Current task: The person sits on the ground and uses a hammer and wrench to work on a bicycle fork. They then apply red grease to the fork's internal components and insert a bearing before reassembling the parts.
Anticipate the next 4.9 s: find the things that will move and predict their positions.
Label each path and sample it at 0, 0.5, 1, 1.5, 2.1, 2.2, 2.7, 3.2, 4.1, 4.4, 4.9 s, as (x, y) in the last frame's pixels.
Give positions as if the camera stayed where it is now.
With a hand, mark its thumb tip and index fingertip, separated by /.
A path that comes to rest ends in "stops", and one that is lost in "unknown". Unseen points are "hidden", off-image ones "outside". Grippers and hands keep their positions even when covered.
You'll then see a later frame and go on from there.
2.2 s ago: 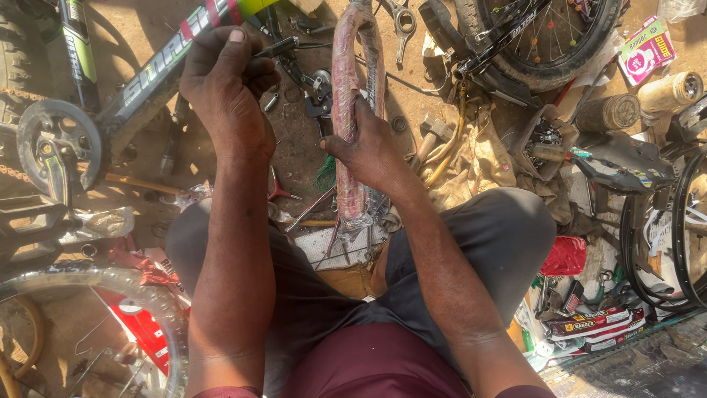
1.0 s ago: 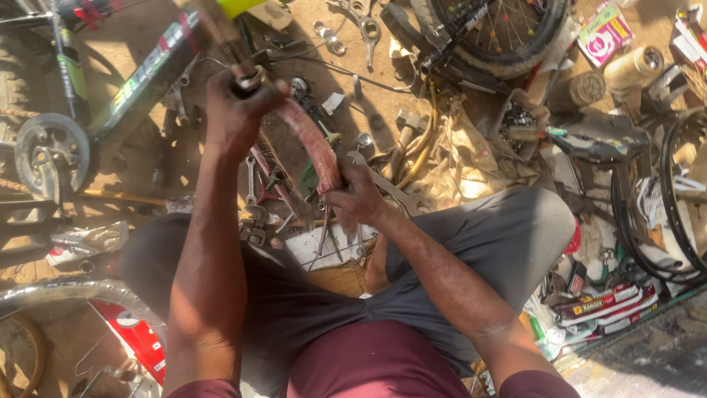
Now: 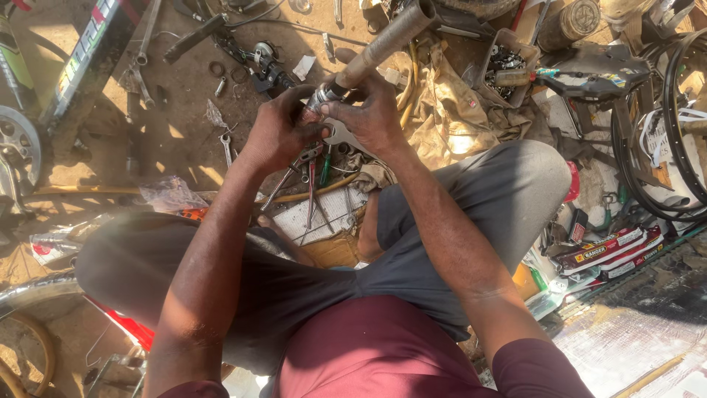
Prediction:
pink plastic-wrapped bicycle fork: (329, 97) (329, 103) (325, 109) (332, 121) (304, 121) (283, 107) (286, 98) (306, 77) (326, 41) stops
shiny silver headset ring: (327, 93) (332, 99) (383, 60) (431, 73) (440, 84) (460, 84) (595, 82) (619, 83) hidden hidden hidden
metal headset bearing cup: (299, 3) (299, 3) (299, 3) (299, 3) (299, 3) (299, 3) (299, 3) (299, 3) outside outside outside
left hand: (329, 134)/(315, 90) (329, 142)/(318, 95) (325, 137)/(317, 94) (338, 143)/(333, 104) (298, 126)/(303, 116) (286, 117)/(285, 103) (287, 121)/(277, 89) (315, 124)/(304, 100) (293, 7)/(294, 7) (295, 10)/(292, 5) (302, 13)/(302, 12)
right hand: (324, 109)/(338, 56) (328, 116)/(338, 66) (378, 74)/(413, 11) (423, 84)/(433, 39) (440, 83)/(439, 70) (467, 63)/(469, 52) (642, 81)/(608, 76) (661, 83)/(630, 77) (635, 116)/(621, 131) (629, 112)/(614, 127) (627, 114)/(611, 130)

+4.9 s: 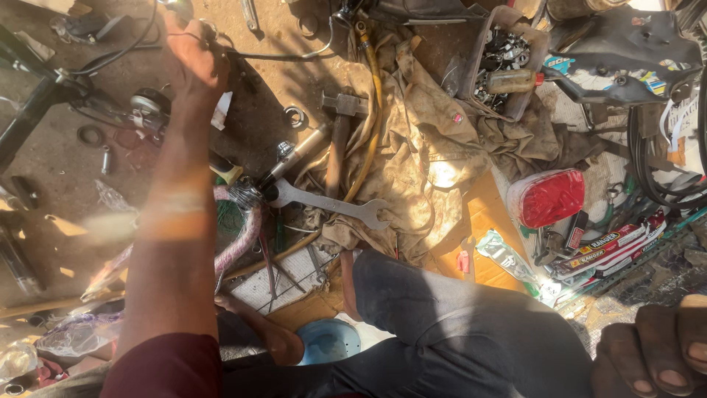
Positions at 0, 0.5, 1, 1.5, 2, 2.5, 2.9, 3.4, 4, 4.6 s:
shiny silver headset ring: hidden (509, 169) hidden hidden hidden hidden hidden (373, 156) hidden hidden
metal headset bearing cup: (173, 6) (244, 115) hidden hidden hidden hidden hidden hidden (318, 127) hidden
dark metal bearing ring: (296, 117) (296, 117) (285, 118) (344, 128) (343, 132) (345, 127) (345, 127) (348, 128) hidden hidden
dirty beige rag: (425, 149) (425, 149) (402, 139) (448, 141) stops
left hand: (208, 42)/(208, 41) (275, 110)/(264, 110) (283, 122)/(277, 111) (345, 129)/(344, 119) (351, 134)/(346, 133) (348, 139)/(343, 122) (344, 135)/(341, 128) (347, 135)/(350, 126) (308, 135)/(316, 132) (258, 114)/(254, 117)
right hand: outside/(680, 329) (518, 134)/(516, 132) (411, 64)/(413, 62) (356, 118)/(354, 110) (347, 128)/(350, 126) (351, 134)/(352, 119) (354, 131)/(358, 124) (355, 140)/(361, 129) (387, 128)/(388, 117) (292, 111)/(289, 108)

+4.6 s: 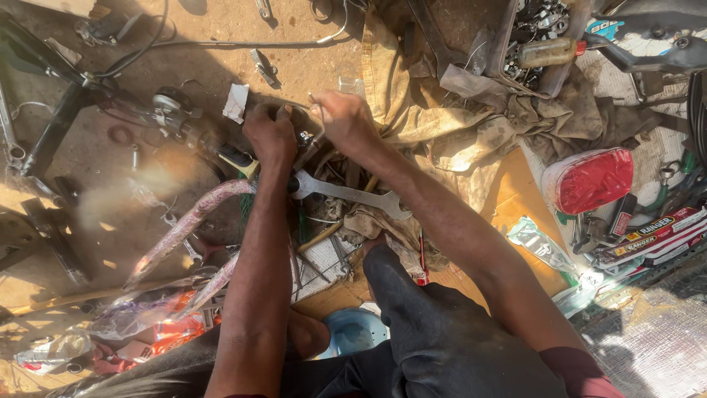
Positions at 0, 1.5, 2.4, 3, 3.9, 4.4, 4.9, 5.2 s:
left hand: (282, 107)/(279, 110) (218, 301)/(211, 299) outside outside outside outside outside outside
right hand: (315, 102)/(313, 99) (628, 224)/(629, 187) outside outside outside outside outside outside

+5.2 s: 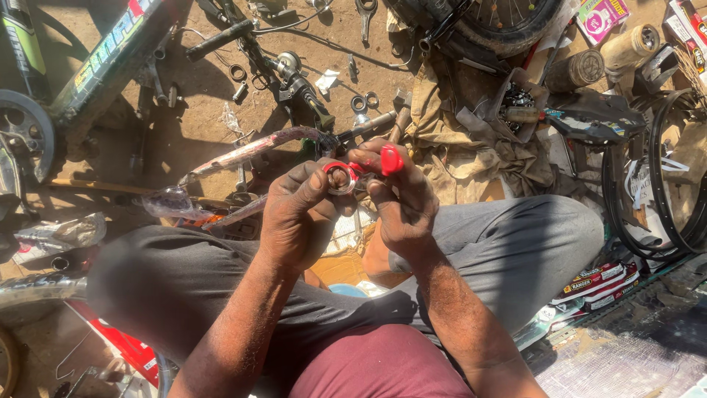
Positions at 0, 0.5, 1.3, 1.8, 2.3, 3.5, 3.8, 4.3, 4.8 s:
metal headset bearing cup: (339, 178) (337, 181) (339, 185) (339, 182) (341, 183) (340, 175) (337, 172) (339, 169) (334, 116)
left hand: (314, 177)/(334, 175) (307, 165)/(335, 180) (311, 173)/(339, 175) (310, 165)/(340, 176) (311, 172)/(336, 176) (320, 174)/(326, 177) (316, 172)/(323, 173) (322, 169)/(325, 171) (287, 131)/(296, 136)
right hand: (374, 186)/(374, 155) (382, 191)/(370, 173) (368, 192)/(370, 152) (367, 191)/(361, 157) (371, 196)/(370, 163) (378, 209)/(410, 169) (357, 206)/(366, 163) (344, 192)/(369, 153) (332, 131)/(366, 68)

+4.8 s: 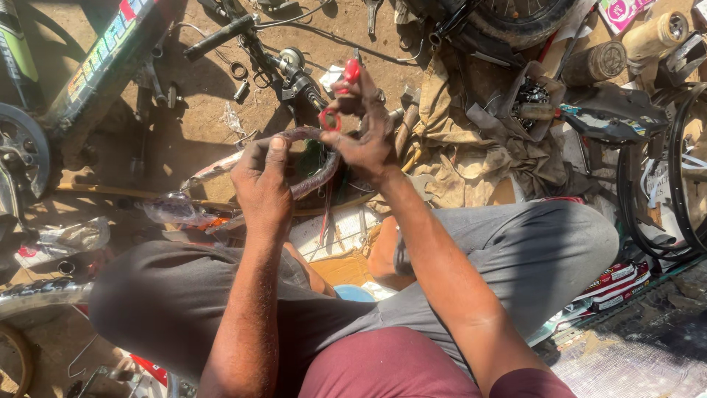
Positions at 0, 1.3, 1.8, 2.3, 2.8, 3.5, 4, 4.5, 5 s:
metal headset bearing cup: (330, 121) hidden (376, 73) stops
dark metal bearing ring: hidden hidden (340, 164) (342, 180) (338, 179) (335, 181) (333, 176) (332, 181) (332, 185)
left hand: (280, 139)/(290, 143) (302, 123)/(293, 109) (314, 143)/(327, 154) (316, 163)/(339, 174) (317, 165)/(336, 173) (310, 163)/(334, 174) (317, 171)/(330, 165) (309, 165)/(328, 173) (311, 177)/(329, 173)
right hand: (329, 135)/(363, 69) (335, 98)/(348, 36) (368, 164)/(395, 95) (380, 207)/(390, 141) (403, 209)/(404, 146) (353, 235)/(367, 179) (384, 240)/(371, 170) (363, 231)/(370, 164) (399, 211)/(372, 151)

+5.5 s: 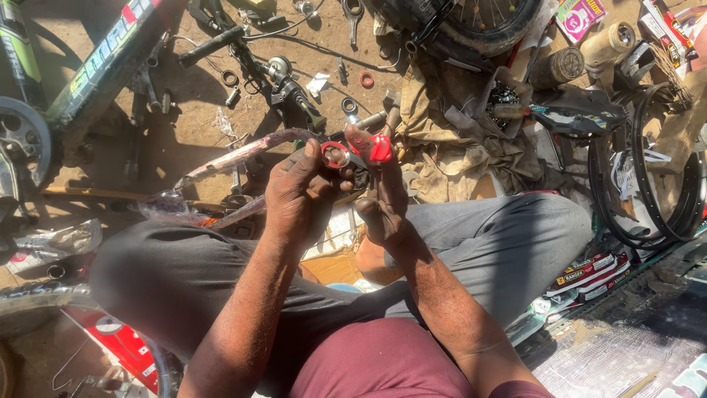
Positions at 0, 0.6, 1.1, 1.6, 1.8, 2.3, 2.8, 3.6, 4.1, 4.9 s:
shiny silver headset ring: (349, 106) (349, 106) (349, 106) (349, 106) (349, 106) (349, 106) (343, 107) (326, 109) (329, 146) (336, 154)
dark metal bearing ring: (335, 156) (334, 155) (336, 157) (338, 155) hidden hidden hidden hidden (369, 106) (369, 106)
left hand: (308, 145)/(330, 154) (314, 155)/(329, 152) (315, 150)/(332, 150) (323, 160)/(327, 162) (282, 129)/(291, 130) (303, 132)/(294, 118) (311, 131)/(300, 121) (310, 125)/(305, 115) (295, 136)/(320, 145) (316, 153)/(327, 147)
right hand: (368, 207)/(370, 139) (360, 210)/(358, 151) (368, 207)/(375, 154) (336, 176)/(346, 132) (374, 87)/(423, 36) (378, 100)/(377, 68) (349, 105)/(348, 75) (323, 115)/(350, 50) (350, 186)/(359, 140) (355, 199)/(354, 162)

